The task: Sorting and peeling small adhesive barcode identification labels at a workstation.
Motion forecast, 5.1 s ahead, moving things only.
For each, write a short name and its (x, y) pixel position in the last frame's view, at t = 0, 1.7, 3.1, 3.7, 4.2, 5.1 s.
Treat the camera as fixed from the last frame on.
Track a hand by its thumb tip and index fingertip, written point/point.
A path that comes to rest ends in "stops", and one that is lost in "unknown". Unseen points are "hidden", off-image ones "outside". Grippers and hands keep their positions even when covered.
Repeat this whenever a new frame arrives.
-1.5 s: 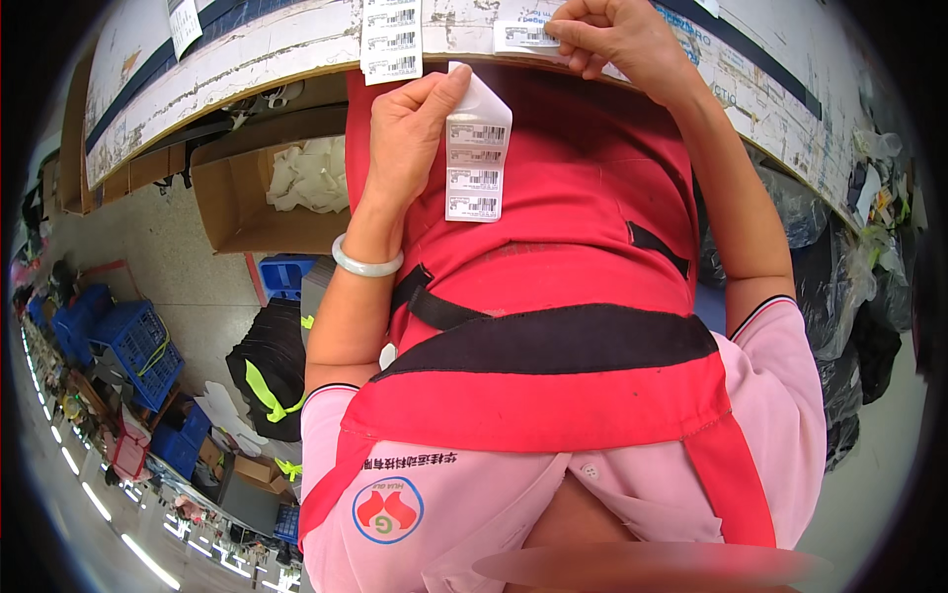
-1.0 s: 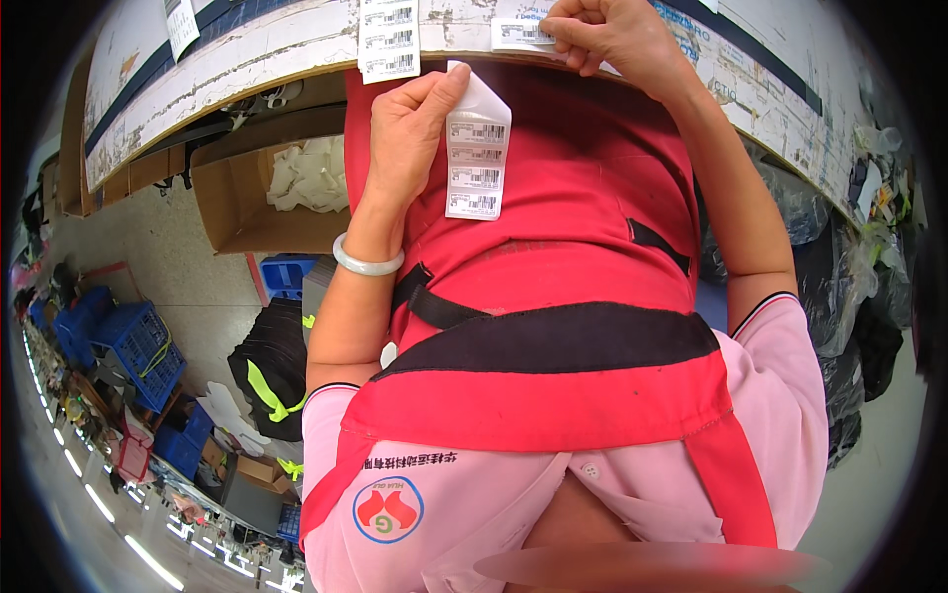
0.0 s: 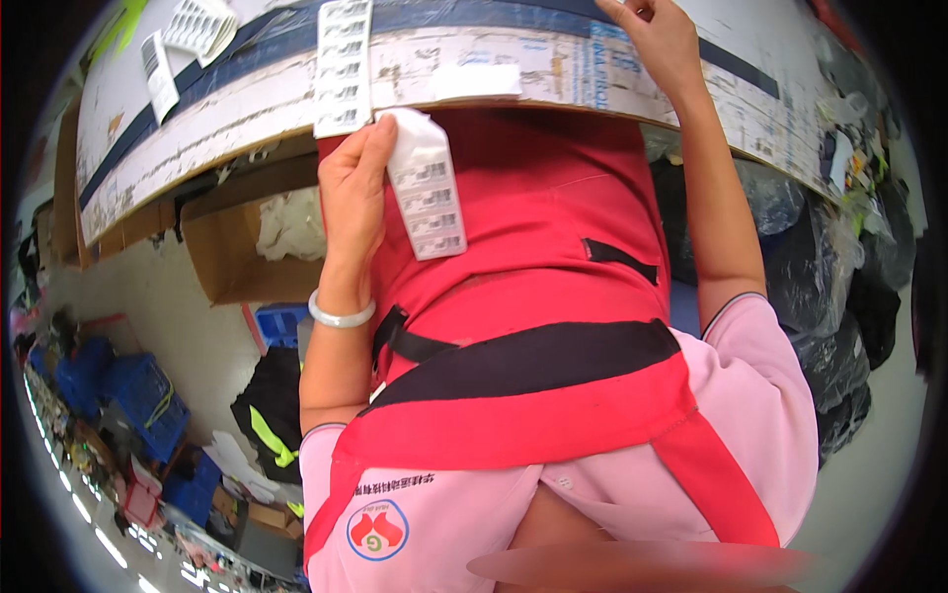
white barcode label backing strip: (425, 184) (427, 182) (421, 189) (436, 170) (443, 176) (437, 185)
small barcode label: (422, 173) (465, 79) outside hidden hidden hidden
small barcode label: (428, 200) (428, 193) (427, 201) (437, 163) (444, 165) (464, 80)
small barcode label: (434, 224) (433, 213) (435, 223) (452, 185) (457, 185) (449, 210)
small barcode label: (438, 246) (436, 231) (442, 243) (468, 205) (469, 208) (459, 235)
left hand: (385, 124)/(408, 126) (409, 139)/(429, 136) (409, 165)/(417, 145) (426, 161)/(434, 135) (427, 170)/(445, 166) (421, 148)/(445, 153)
right hand: (603, 1)/outside (484, 64)/(491, 72) (591, 0)/(594, 9) (468, 183)/(471, 182) (462, 144)/(459, 140) (488, 64)/(493, 71)

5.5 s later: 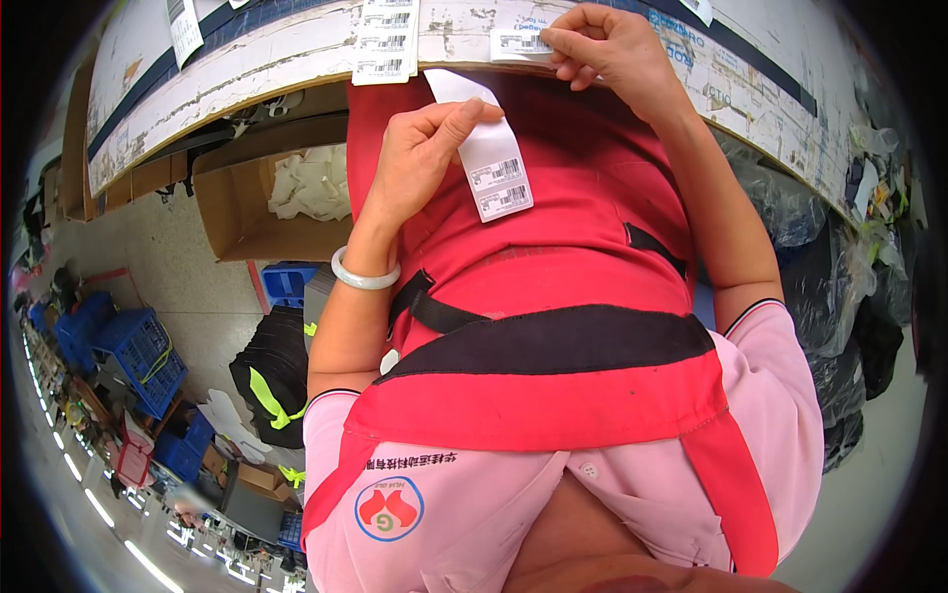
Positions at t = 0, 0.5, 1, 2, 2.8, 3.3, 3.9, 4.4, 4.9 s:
white barcode label backing strip: (487, 147) (489, 147) (500, 140) (487, 144) (486, 138) (487, 141) (488, 135) (493, 128) (473, 116)
small barcode label: (524, 43) (564, 26) outside hidden hidden hidden hidden hidden hidden
small barcode label: (496, 175) (500, 174) (515, 161) (534, 49) (526, 42) (524, 43) (536, 40) outside hidden
small barcode label: (504, 202) (508, 200) (527, 187) (514, 185) (503, 184) (503, 184) (509, 178) (522, 159) (498, 135)
left hand: (476, 105)/(497, 116) (472, 109)/(494, 115) (494, 143)/(507, 121) (463, 105)/(501, 126) (475, 114)/(500, 129) (477, 116)/(502, 131) (481, 116)/(500, 120) (499, 139)/(503, 114) (502, 147)/(507, 130)
right hand: (551, 32)/(556, 40) (590, 21)/(588, 30) outside (558, 47)/(555, 50) (549, 31)/(553, 39) (546, 31)/(551, 40) (557, 30)/(558, 36) outside (529, 133)/(527, 138)

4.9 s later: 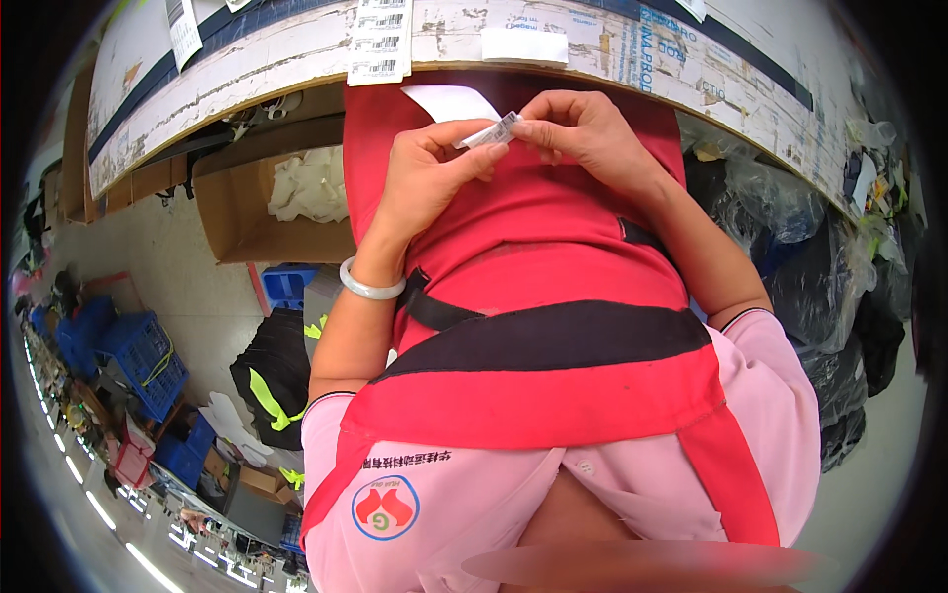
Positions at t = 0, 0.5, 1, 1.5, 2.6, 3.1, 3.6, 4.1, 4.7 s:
white barcode label backing strip: (465, 116) (470, 134) (469, 135) (471, 135) (467, 138) (407, 158) hidden hidden hidden
white barcode label backing strip: (379, 33) (379, 33) (379, 33) (379, 33) (379, 33) (379, 33) (379, 33) (371, 37) (420, 181)
small barcode label: (490, 133) (520, 67) (517, 41) (513, 42) outside outside hidden hidden hidden
left hand: (494, 146)/(499, 129) (458, 118)/(488, 139) (462, 117)/(490, 135) (468, 119)/(491, 137) (468, 137)/(483, 140) (399, 169)/(409, 149) (319, 193)/(294, 192) (332, 137)/(352, 129) (428, 126)/(445, 124)
right hand: (520, 132)/(520, 137) (548, 59)/(543, 62) (546, 31)/(546, 38) (542, 30)/(544, 40) outside/(648, 3) outside (401, 83)/(387, 41) (394, 99)/(394, 89) (449, 110)/(445, 108)

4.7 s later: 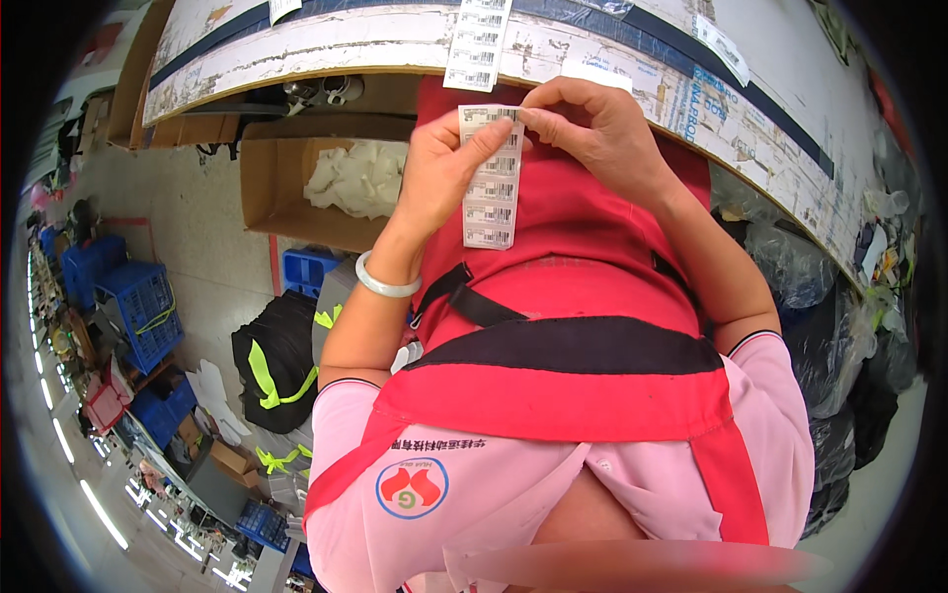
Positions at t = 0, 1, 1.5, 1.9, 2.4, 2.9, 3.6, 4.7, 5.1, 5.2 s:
white barcode label backing strip: (490, 176) (521, 158) (546, 159) (540, 158) (545, 161) (544, 161) (539, 160) (526, 161) stops
small barcode label: (490, 117) (534, 115) (600, 66) (588, 76) (588, 79) (581, 77) (723, 64) hidden hidden hidden
small barcode label: (496, 142) (532, 141) (559, 119) (552, 119) (557, 123) (556, 124) (543, 121) (591, 78) stops
small barcode label: (493, 166) (521, 165) (552, 145) (545, 145) (550, 148) (548, 149) (540, 147) (528, 148) stops
small barcode label: (490, 190) (513, 187) (542, 170) (537, 168) (540, 171) (540, 171) (536, 171) (526, 170) stops
small barcode label: (489, 215) (507, 203) (536, 193) (530, 190) stops
left hand: (507, 130)/(519, 133) (547, 128)/(544, 115) (540, 122)/(549, 119) (533, 121)/(541, 117) (537, 125)/(546, 120) (537, 125)/(546, 122) (525, 120)/(534, 120) (510, 95)/(526, 112) stops
right hand: (531, 119)/(525, 118) (572, 118)/(560, 125) (625, 68)/(620, 70) (613, 73)/(613, 82) (609, 76)/(609, 84) (606, 75)/(606, 83) (732, 61)/(748, 75) (615, 78)/(612, 80) (610, 70)/(610, 79) (609, 70)/(609, 79)

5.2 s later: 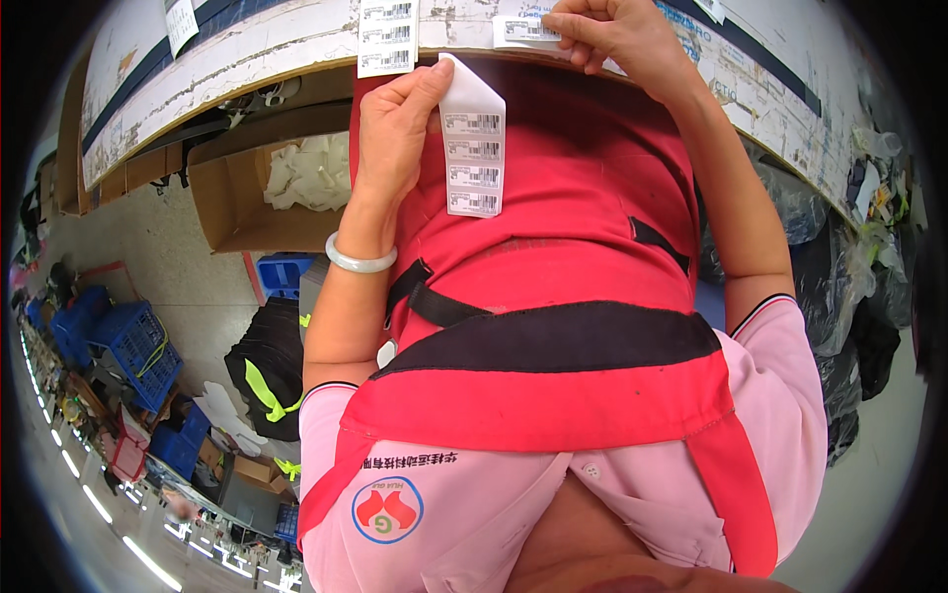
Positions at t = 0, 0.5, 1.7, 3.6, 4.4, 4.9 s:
small barcode label: (529, 30) (525, 30) outside hidden hidden hidden
small barcode label: (472, 123) (472, 125) (464, 128) (527, 29) stops
left hand: (442, 68)/(464, 79) (444, 70)/(465, 82) (433, 73)/(452, 86) (446, 65)/(478, 85) stops
right hand: (553, 19)/(554, 28) (549, 18)/(553, 29) outside (556, 17)/(558, 26) (553, 19)/(554, 28) (562, 18)/(562, 32)

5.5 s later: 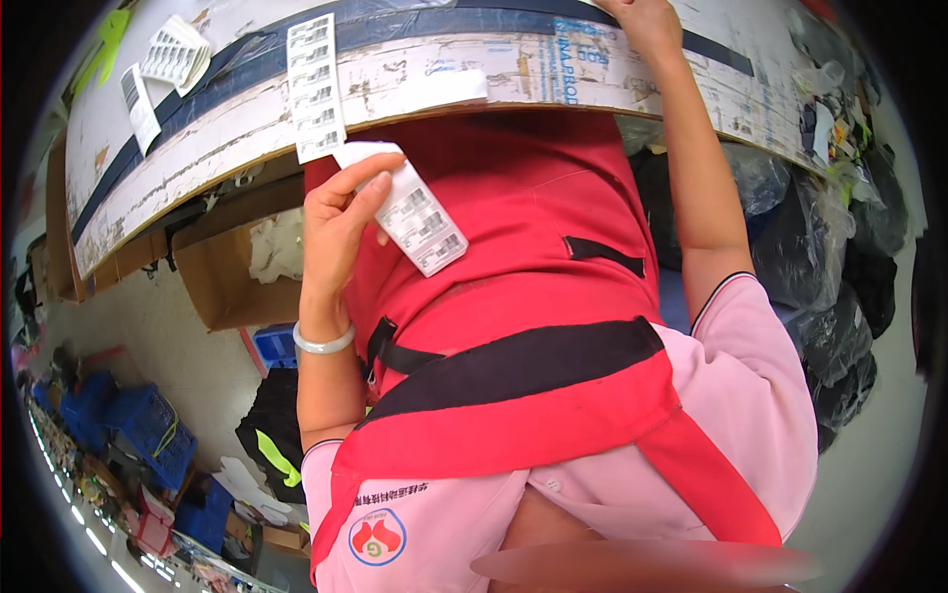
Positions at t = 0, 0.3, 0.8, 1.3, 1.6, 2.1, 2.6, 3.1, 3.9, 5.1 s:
white barcode label backing strip: (409, 209) (417, 199) (417, 193) (413, 204) (415, 204) (419, 204) (419, 205) (424, 202) (411, 199) (401, 187)
small barcode label: (410, 206) (415, 195) (401, 179) (444, 81) (442, 82) (439, 84) (436, 85) (439, 83) hidden hidden
small barcode label: (424, 228) (432, 219) (423, 198) (423, 227) (426, 224) (428, 225) (428, 224) (433, 225) (429, 222) (442, 80)
left hand: (389, 180)/(401, 161) (390, 172)/(403, 154) (414, 183)/(421, 175) (373, 151)/(411, 166) (384, 154)/(414, 164) (391, 158)/(418, 168) (393, 158)/(419, 168) (398, 157)/(424, 165) (406, 189)/(420, 173) (383, 161)/(419, 176)
right hand: (608, 4)/(626, 4) (459, 146)/(460, 149) (436, 159)/(433, 156) (469, 67)/(473, 74) unknown

